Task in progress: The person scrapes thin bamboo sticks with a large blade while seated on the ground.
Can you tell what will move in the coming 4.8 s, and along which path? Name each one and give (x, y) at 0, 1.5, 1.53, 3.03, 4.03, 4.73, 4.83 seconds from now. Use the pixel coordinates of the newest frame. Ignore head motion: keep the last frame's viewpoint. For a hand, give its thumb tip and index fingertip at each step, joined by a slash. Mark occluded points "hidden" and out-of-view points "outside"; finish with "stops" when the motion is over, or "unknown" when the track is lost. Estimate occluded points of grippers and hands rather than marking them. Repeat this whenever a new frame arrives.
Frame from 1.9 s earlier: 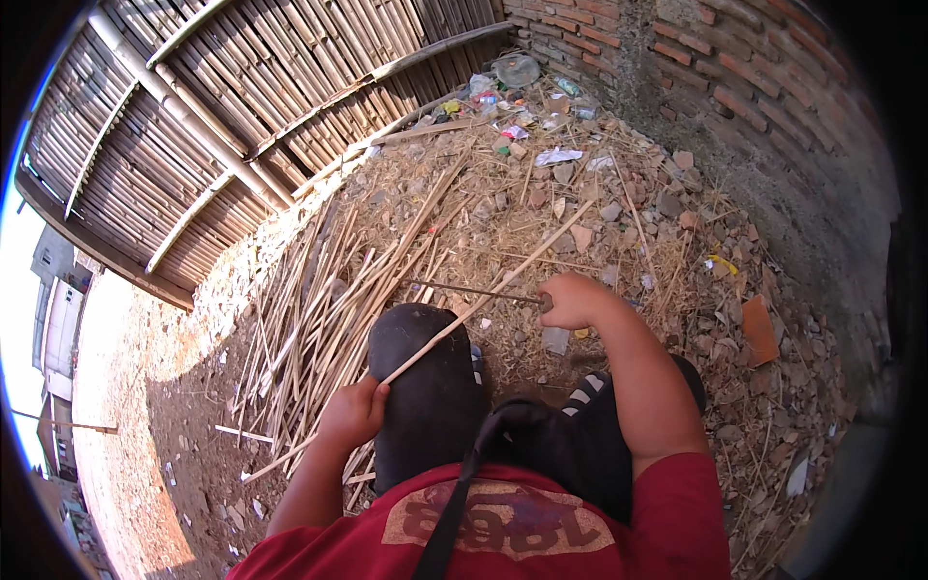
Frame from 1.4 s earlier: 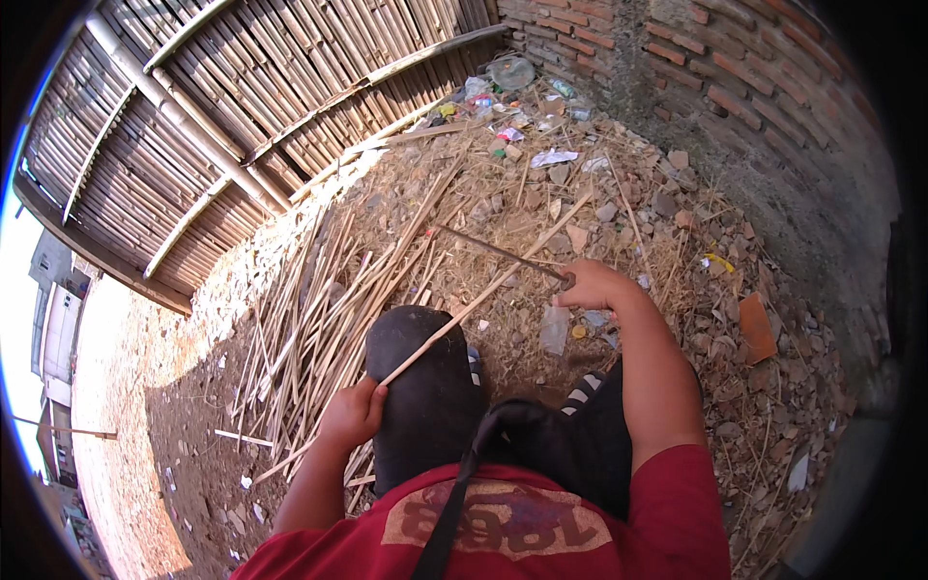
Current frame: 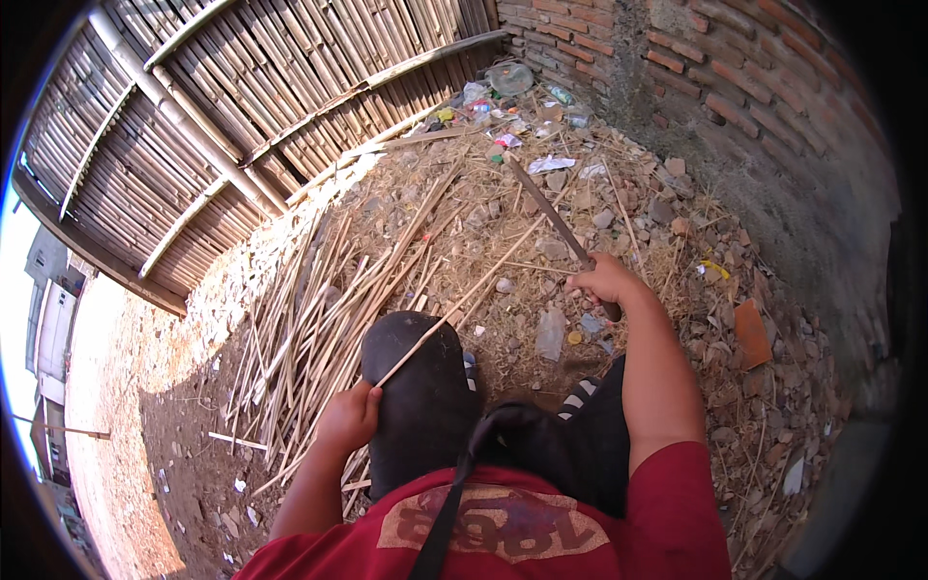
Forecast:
large metal blade: (555, 220) (535, 237) (518, 235) (484, 289) (522, 246) (519, 250) (542, 237)
right hand: (566, 286)/(575, 271) (556, 289)/(561, 270) (551, 297)/(555, 276) (553, 319)/(551, 300) (558, 302)/(560, 288) (563, 303)/(567, 286) (576, 289)/(588, 273)

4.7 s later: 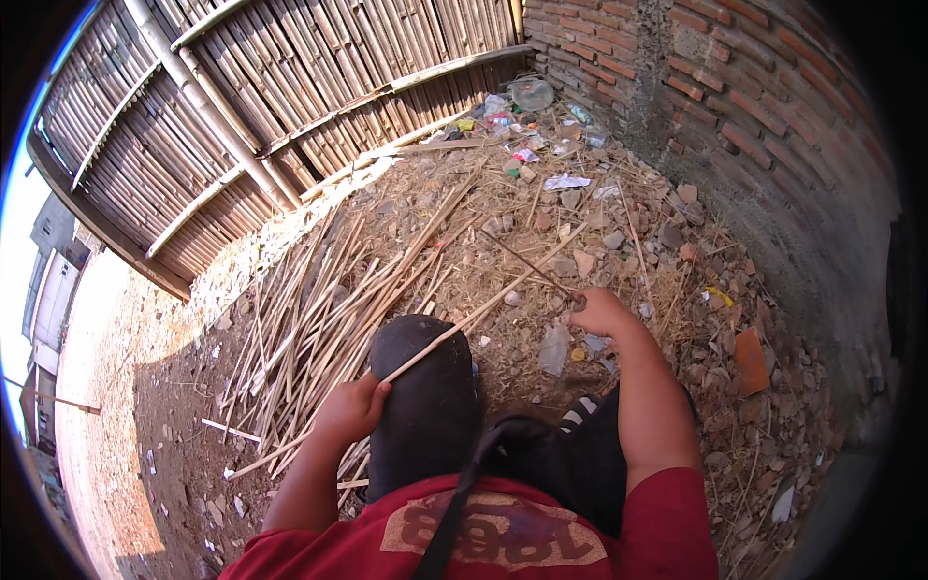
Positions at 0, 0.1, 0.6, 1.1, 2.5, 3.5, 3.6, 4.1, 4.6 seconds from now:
large metal blade: (531, 265) (554, 254) (653, 209) (671, 302) (655, 319) (662, 327) (662, 326) (658, 325) (653, 326)
thin bamboo stick: (423, 352) (416, 359) (302, 304) hidden hidden hidden hidden hidden hidden
left hand: (385, 387)/(371, 395) (384, 387)/(371, 395) (290, 335)/(280, 335) (353, 385)/(339, 379) (385, 382)/(364, 371) (369, 384)/(352, 379) (368, 385)/(352, 380) (372, 362)/(355, 353) (369, 361)/(348, 346)
right hand: (570, 320)/(575, 305) (584, 307)/(595, 293) (661, 283)/(673, 279) (680, 358)/(690, 353) (675, 369)/(685, 371) (681, 376)/(703, 359) (680, 374)/(702, 357) (675, 373)/(697, 357) (672, 370)/(684, 371)

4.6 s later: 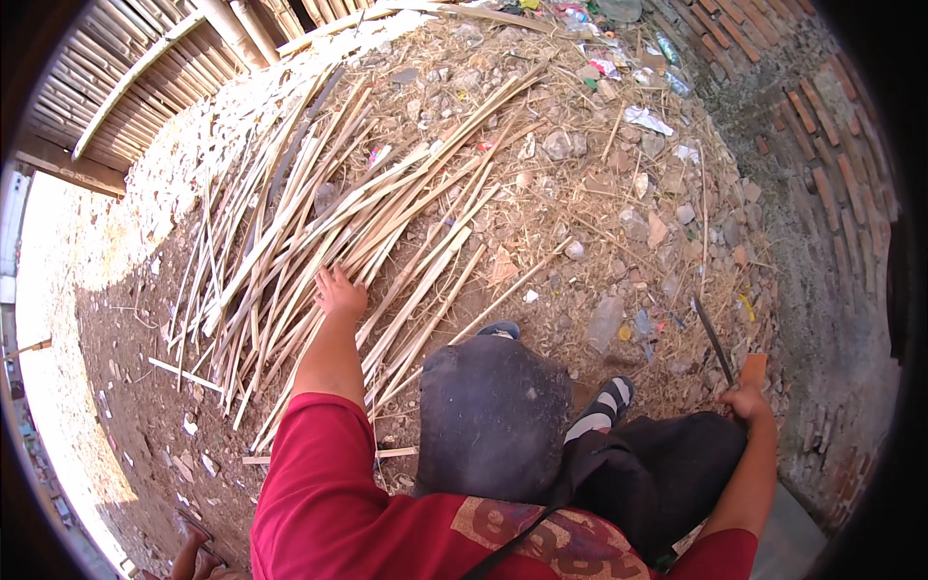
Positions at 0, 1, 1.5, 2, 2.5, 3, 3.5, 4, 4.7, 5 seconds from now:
large metal blade: (715, 344) (712, 341) (707, 312) (615, 297) (614, 333) (616, 306) (596, 320) (612, 304) (680, 255) (626, 305)
long thin bamboo stick: hidden (407, 258) (414, 248) (544, 213) (622, 275) (612, 281) (628, 281) (630, 314) (642, 289) (639, 299)
left hand: (364, 288)/(335, 264) (352, 306)/(346, 299) (332, 348)/(328, 351) (351, 444)/(348, 450) (437, 476)/(418, 483) (426, 465)/(411, 468) (433, 470)/(415, 473) (451, 464)/(431, 465) (444, 466)/(424, 470) (445, 461)/(427, 460)
right hand: (719, 398)/(726, 401) (717, 399)/(728, 389) (714, 375)/(720, 364) (671, 361)/(676, 339) (655, 376)/(653, 357) (659, 359)/(653, 345) (653, 366)/(648, 348) (655, 357)/(652, 343) (691, 334)/(693, 314) (662, 360)/(661, 347)

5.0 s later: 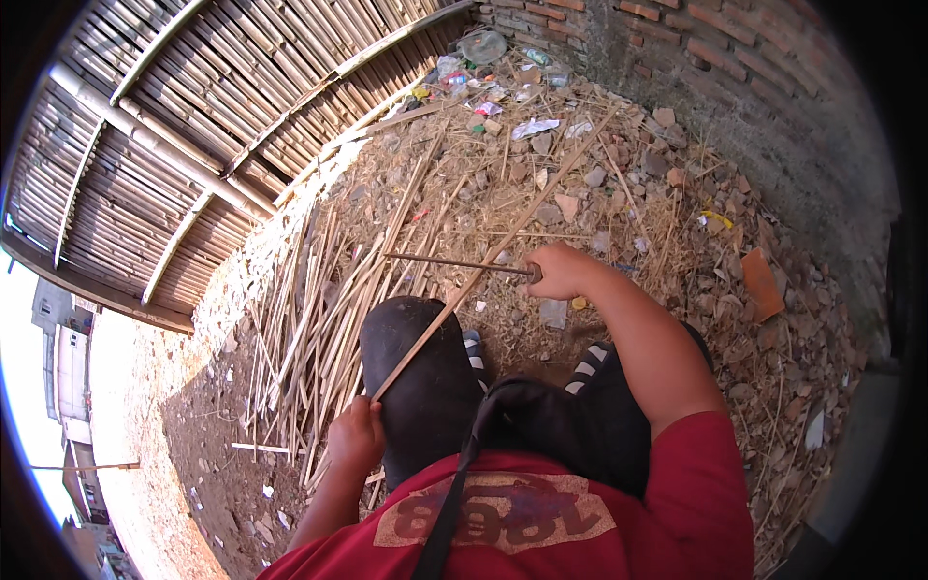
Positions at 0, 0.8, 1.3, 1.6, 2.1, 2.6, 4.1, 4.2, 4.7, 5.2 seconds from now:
large metal blade: (461, 264) (462, 266) (446, 262) (470, 260) (437, 276) (512, 172) (443, 280) (495, 213) (443, 265) (454, 255)
long thin bamboo stick: (490, 258) (488, 264) (470, 226) (485, 242) (483, 236) (492, 241) (488, 254) (486, 259) (481, 244) (479, 249)
right hand: (532, 292)/(531, 283) (535, 284)/(531, 276) (532, 285)/(528, 276) (544, 277)/(540, 269) (520, 291)/(517, 276) (557, 241)/(562, 229) (521, 293)/(520, 281) (540, 273)/(540, 265) (523, 286)/(523, 274) (523, 283)/(522, 272)

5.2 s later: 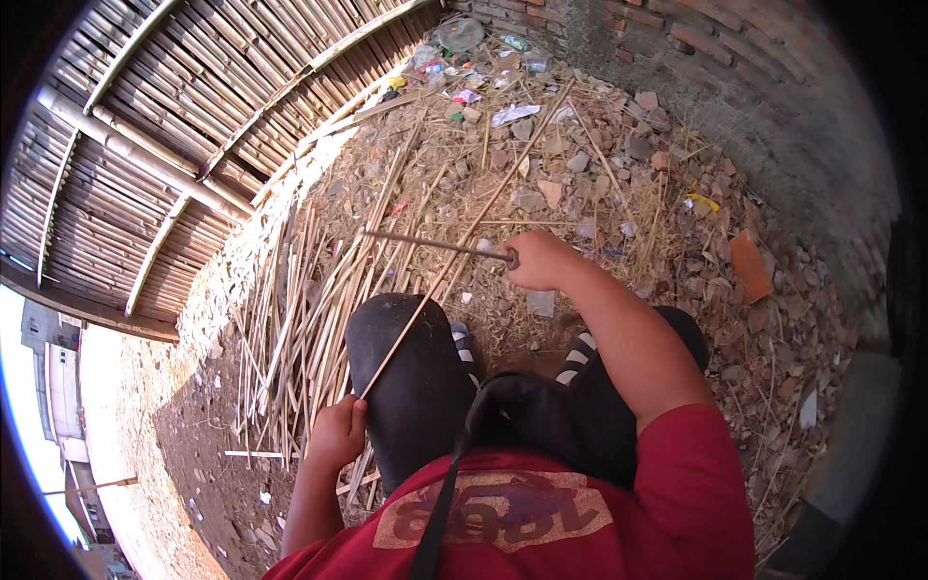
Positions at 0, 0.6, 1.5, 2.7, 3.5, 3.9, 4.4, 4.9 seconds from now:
large metal blade: (439, 245) (422, 287) (504, 212) (443, 175) (429, 265) (432, 241) (412, 268) (455, 212)
long thin bamboo stick: (465, 238) (467, 234) (469, 254) (524, 205) (478, 220) (463, 231) (471, 239) (459, 274)
left hand: (359, 403)/(354, 417) (364, 406)/(354, 419) (361, 404)/(352, 416) (432, 355)/(391, 311) (420, 317)/(407, 326) (417, 314)/(406, 322) (420, 318)/(407, 326) (422, 326)/(409, 333)
right hand: (513, 271)/(510, 260) (515, 290)/(512, 280) (532, 256)/(534, 239) (487, 256)/(490, 250) (510, 280)/(516, 266) (503, 272)/(504, 261) (497, 275)/(499, 262) (524, 255)/(527, 243)

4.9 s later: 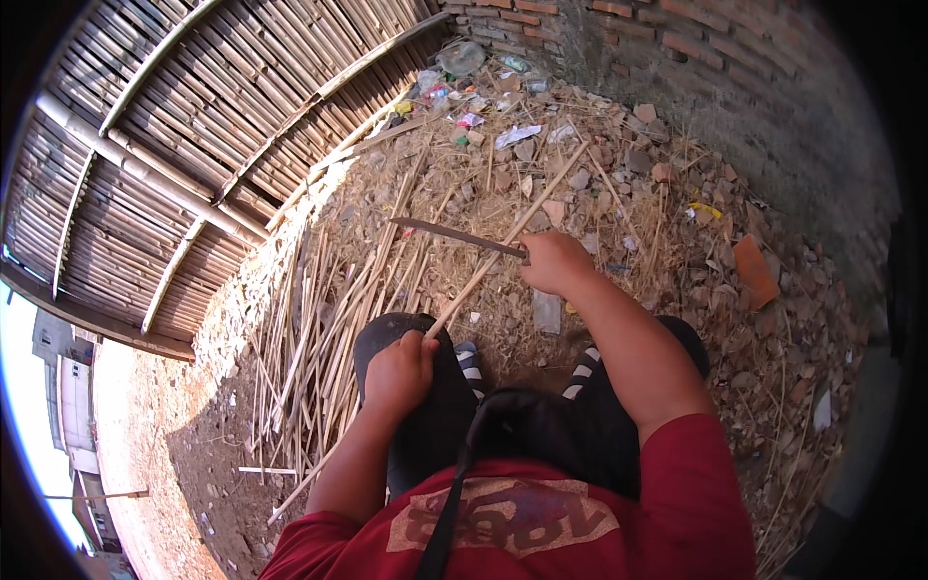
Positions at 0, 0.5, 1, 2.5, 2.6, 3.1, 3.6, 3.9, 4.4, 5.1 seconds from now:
large metal blade: (460, 235) (438, 263) (466, 204) (512, 171) (505, 170) (444, 255) (436, 300) (453, 270) (463, 254) (490, 256)
long thin bamboo stick: (464, 293) (472, 260) (459, 247) (481, 255) (478, 257) (401, 340) (418, 360) stops
left hand: (429, 342)/(417, 350) (424, 336)/(415, 345) (420, 337)/(411, 345) (426, 343)/(416, 350) (423, 344)/(412, 350) (371, 406)/(362, 416) (383, 414)/(373, 428) stops
right hand: (526, 274)/(529, 262) (516, 282)/(521, 264) (533, 260)/(536, 247) (562, 232)/(572, 213) (562, 232)/(572, 217) (519, 287)/(524, 267) (507, 316)/(515, 297) (524, 298)/(522, 277) (529, 294)/(528, 285) (540, 285)/(537, 270)

